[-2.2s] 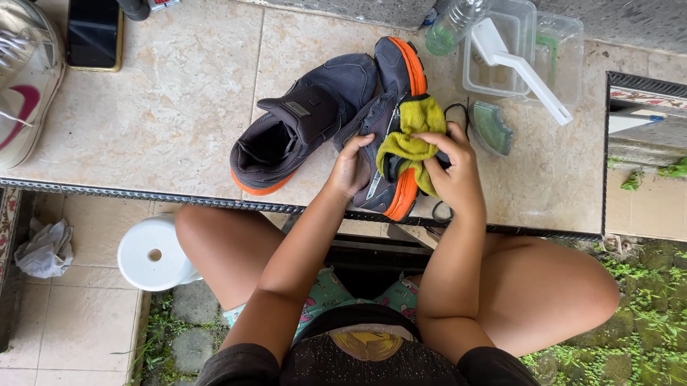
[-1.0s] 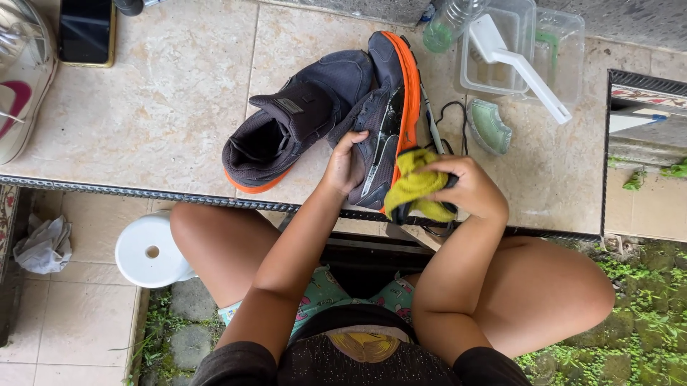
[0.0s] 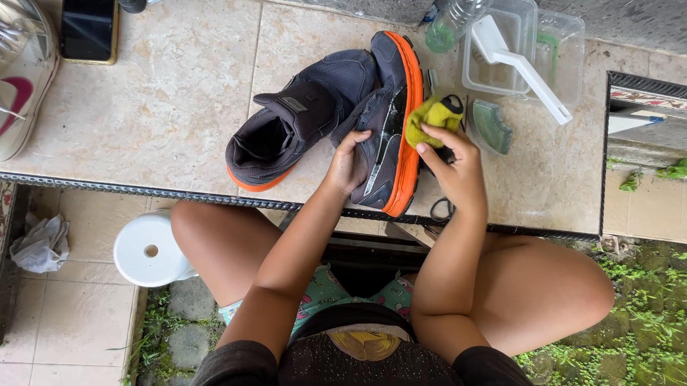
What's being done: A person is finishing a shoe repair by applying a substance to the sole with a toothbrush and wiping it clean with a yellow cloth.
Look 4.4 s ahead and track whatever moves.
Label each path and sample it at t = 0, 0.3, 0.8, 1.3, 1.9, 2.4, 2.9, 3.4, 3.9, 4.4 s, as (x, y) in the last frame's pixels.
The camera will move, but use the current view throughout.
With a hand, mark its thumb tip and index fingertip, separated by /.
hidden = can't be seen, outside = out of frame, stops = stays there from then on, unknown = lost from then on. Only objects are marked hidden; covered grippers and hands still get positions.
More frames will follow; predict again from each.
yellow and dark gray cloth: (434, 122) (434, 177) (428, 132) (450, 163) (455, 157) (451, 149) (437, 159) (445, 163) (448, 161) (436, 151)
left hand: (363, 127)/(378, 122) (363, 127)/(377, 123) (364, 127)/(379, 123) (362, 126)/(377, 122) (364, 128)/(377, 120) (366, 148)/(381, 131) (362, 149)/(374, 126) stops
right hand: (420, 148)/(420, 128) (434, 188)/(426, 175) (412, 155)/(419, 133) (457, 155)/(447, 154) (455, 162)/(451, 147) (453, 148)/(496, 118) (445, 159)/(443, 153) (464, 162)/(471, 168) (467, 145)/(466, 152) (451, 132)/(443, 120)

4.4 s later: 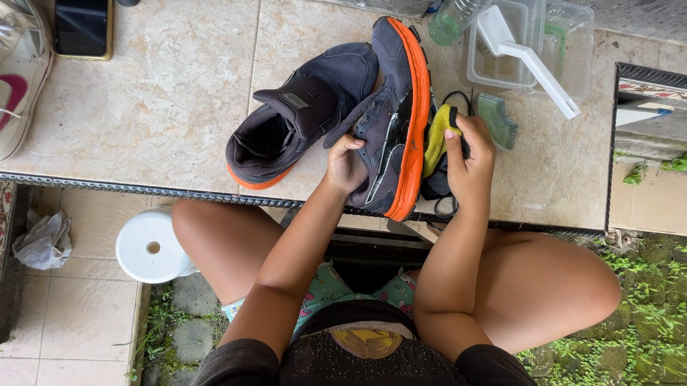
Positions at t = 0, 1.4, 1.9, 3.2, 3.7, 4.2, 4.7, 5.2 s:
yellow and dark gray cloth: (440, 148) (435, 155) (437, 149) (439, 167) stops
right hand: (456, 129)/(447, 116) (441, 136)/(424, 123) (435, 130)/(421, 111) (452, 167)/(422, 168) (453, 173)/(425, 177) (453, 164)/(425, 163) (451, 168)/(423, 168) (449, 175)/(417, 175)

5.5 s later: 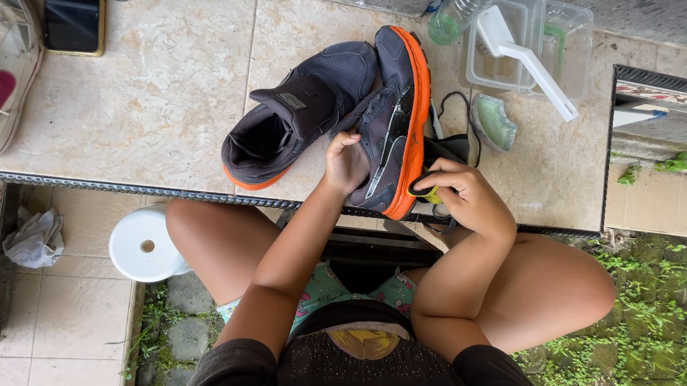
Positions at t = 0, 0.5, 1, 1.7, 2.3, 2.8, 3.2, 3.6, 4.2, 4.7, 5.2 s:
dark gray sneaker with orange sole: (393, 123) (389, 126) (384, 135) (408, 110) (392, 74) (394, 72) (392, 71) (384, 72) stops
yellow and dark gray cloth: (436, 174) (451, 167) (446, 173) (451, 188) (416, 171) (412, 174) (410, 174) (406, 173) stops
left hand: (361, 131)/(374, 113) (367, 219)/(376, 195) (375, 188)/(370, 161) (443, 135)/(421, 127) (422, 95)/(394, 108) (426, 93)/(395, 106) (421, 89)/(391, 100) (408, 90)/(382, 104) (404, 90)/(384, 101) (408, 85)/(386, 98) (404, 93)/(387, 103)
right hand: (445, 187)/(415, 192) (453, 179)/(469, 136) (447, 206)/(456, 139) (503, 153)/(497, 135) (457, 142)/(457, 126) (447, 145)/(441, 131) (444, 143)/(438, 133) (433, 137)/(432, 119) (433, 136)/(426, 119) (421, 146)/(408, 135) (429, 134)/(427, 107)

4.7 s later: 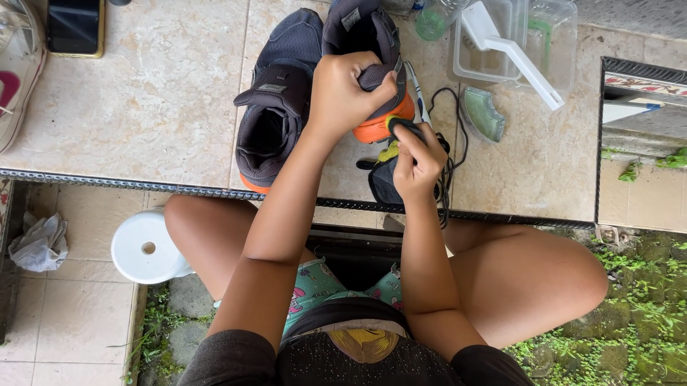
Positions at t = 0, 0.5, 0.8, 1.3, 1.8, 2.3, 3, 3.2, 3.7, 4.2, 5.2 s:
dark gray sneaker with orange sole: (367, 62) (365, 66) (373, 63) (376, 59) (382, 56) (376, 61) (376, 122) (375, 119) (376, 106) (373, 104) (373, 110)
yellow and dark gray cloth: (391, 166) (393, 166) (388, 164) (393, 163) (396, 161) (414, 159) (417, 158) (408, 163) stops
left hand: (391, 75)/(371, 88) (389, 83)/(373, 94) (408, 79)/(383, 91) (414, 76)/(389, 88) (429, 74)/(402, 82) (409, 73)/(391, 87) (337, 166)/(335, 173) (328, 163)/(328, 170) (333, 143)/(328, 152) (334, 139)/(331, 144) (334, 148)/(329, 155)
right hand: (408, 136)/(395, 126) (418, 127)/(416, 101) (409, 145)/(393, 127) (421, 141)/(421, 122) (416, 146)/(415, 128) (452, 138)/(468, 119) (425, 122)/(418, 109) (417, 136)/(409, 129) (415, 125)/(413, 105) (408, 127)/(401, 110) (413, 130)/(404, 117)

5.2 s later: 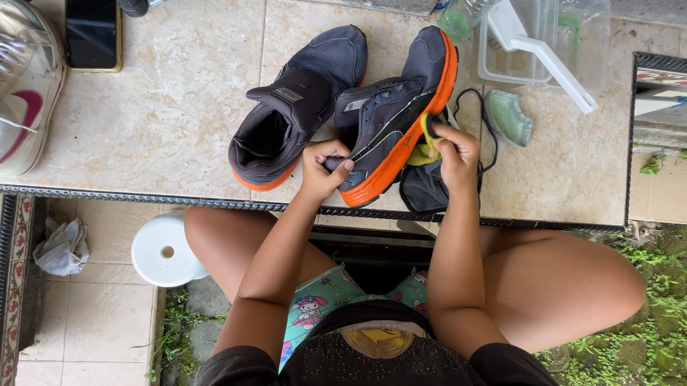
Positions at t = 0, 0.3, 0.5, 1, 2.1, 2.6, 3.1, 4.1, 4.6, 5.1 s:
yellow and dark gray cloth: (425, 169) (426, 168) (426, 171) (436, 156) (437, 153) (429, 163) (422, 167) (443, 135) (430, 155) (438, 138)
left hand: (356, 159)/(350, 165) (355, 160)/(350, 165) (353, 159)/(351, 164) (354, 159)/(351, 164) (349, 151)/(345, 166) (349, 154)/(348, 165) (351, 154)/(350, 165) (347, 149)/(346, 164) (340, 146)/(346, 161) (341, 148)/(342, 162)
right hand: (435, 136)/(426, 122) (445, 125)/(446, 99) (437, 140)/(426, 125) (466, 103)/(458, 74) (467, 85)/(458, 57) (455, 136)/(436, 113) (441, 143)/(420, 125) (471, 51)/(448, 27) (457, 116)/(449, 84) (460, 30)/(441, 31)

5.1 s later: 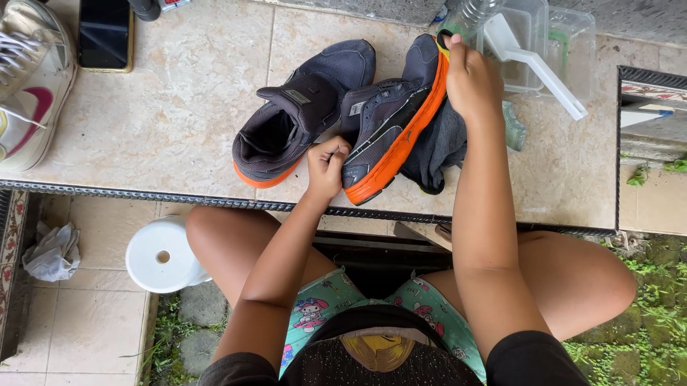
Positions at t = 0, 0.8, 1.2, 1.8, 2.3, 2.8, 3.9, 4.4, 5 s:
dark gray sneaker with orange sole: (396, 121) (394, 121) (389, 120) (387, 134) (404, 126) (395, 143) (397, 108) (394, 108) (425, 106)
yellow and dark gray cloth: (437, 139) (436, 143) (456, 154) (481, 176) (476, 179) (457, 170) (462, 171) (447, 182) (440, 180)
left hand: (344, 147)/(344, 162) (341, 145)/(346, 158) (351, 184)/(360, 180) (328, 165)/(341, 167) (375, 168)/(367, 179) (330, 146)/(327, 167) (387, 185)/(374, 199) (317, 173)/(339, 157) (385, 195)/(354, 125)
right hand: (459, 36)/(440, 39) (440, 146)/(435, 125) (508, 158)/(489, 156) (582, 183)/(570, 161) (525, 158)/(534, 136) (489, 142)/(505, 116) (504, 155)/(513, 118) (358, 204)/(378, 140) (444, 158)/(459, 121)

